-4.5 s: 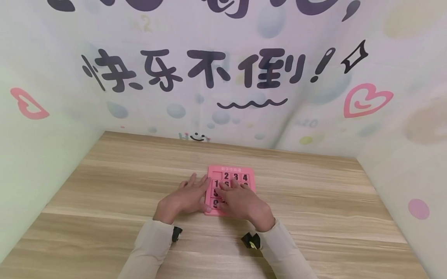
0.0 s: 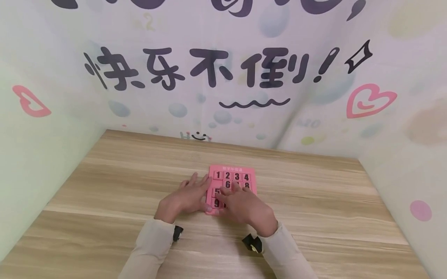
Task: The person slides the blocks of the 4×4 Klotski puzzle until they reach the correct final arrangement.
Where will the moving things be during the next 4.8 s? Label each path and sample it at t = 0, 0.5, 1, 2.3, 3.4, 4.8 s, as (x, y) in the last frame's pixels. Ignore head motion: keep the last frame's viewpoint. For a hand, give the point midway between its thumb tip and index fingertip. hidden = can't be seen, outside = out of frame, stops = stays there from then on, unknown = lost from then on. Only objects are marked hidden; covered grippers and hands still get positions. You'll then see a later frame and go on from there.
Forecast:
right hand: (215, 203) (214, 203) (216, 203) (215, 201) (214, 195) (217, 218)

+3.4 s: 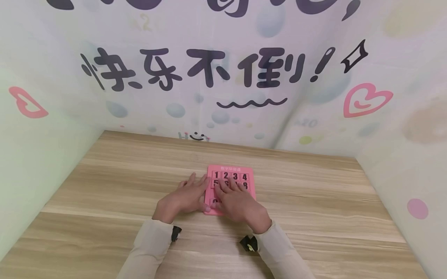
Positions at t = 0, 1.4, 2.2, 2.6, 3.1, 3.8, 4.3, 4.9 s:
pink number 9 tile: (215, 203) (215, 203) (215, 202) (215, 201) (215, 199) (215, 194) stops
right hand: (213, 195) (215, 218) (215, 217) (215, 216) (217, 213) (218, 206) stops

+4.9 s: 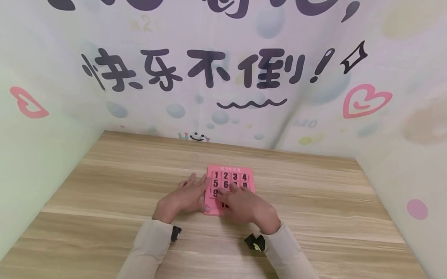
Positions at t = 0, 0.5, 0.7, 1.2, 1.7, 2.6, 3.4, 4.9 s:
pink number 13 tile: (225, 205) (225, 205) (225, 205) (225, 204) (225, 204) (222, 204) (219, 203) (214, 203)
right hand: (218, 203) (222, 206) (224, 209) (228, 217) (228, 219) (226, 215) (222, 215) (224, 211)

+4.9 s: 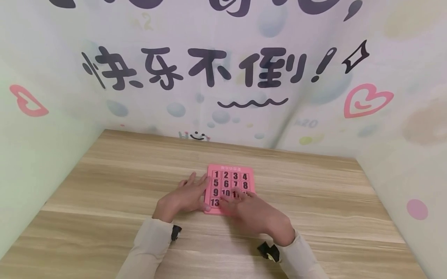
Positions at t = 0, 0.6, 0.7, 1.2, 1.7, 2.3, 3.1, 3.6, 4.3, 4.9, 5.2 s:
pink number 14 tile: hidden (236, 204) (236, 204) (236, 204) (232, 204) (228, 203) stops
right hand: (224, 210) (240, 211) (240, 212) (239, 214) (236, 214) (232, 213) (229, 207) (243, 208) (246, 213) stops

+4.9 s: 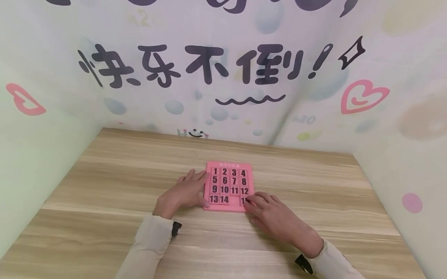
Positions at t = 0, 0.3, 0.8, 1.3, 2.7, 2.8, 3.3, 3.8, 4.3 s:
pink number 15 tile: (244, 201) (244, 202) (240, 202) (238, 201) stops
right hand: (245, 211) (245, 211) (240, 211) (237, 211) (233, 212) (233, 212) (240, 204) (254, 194) (254, 193)

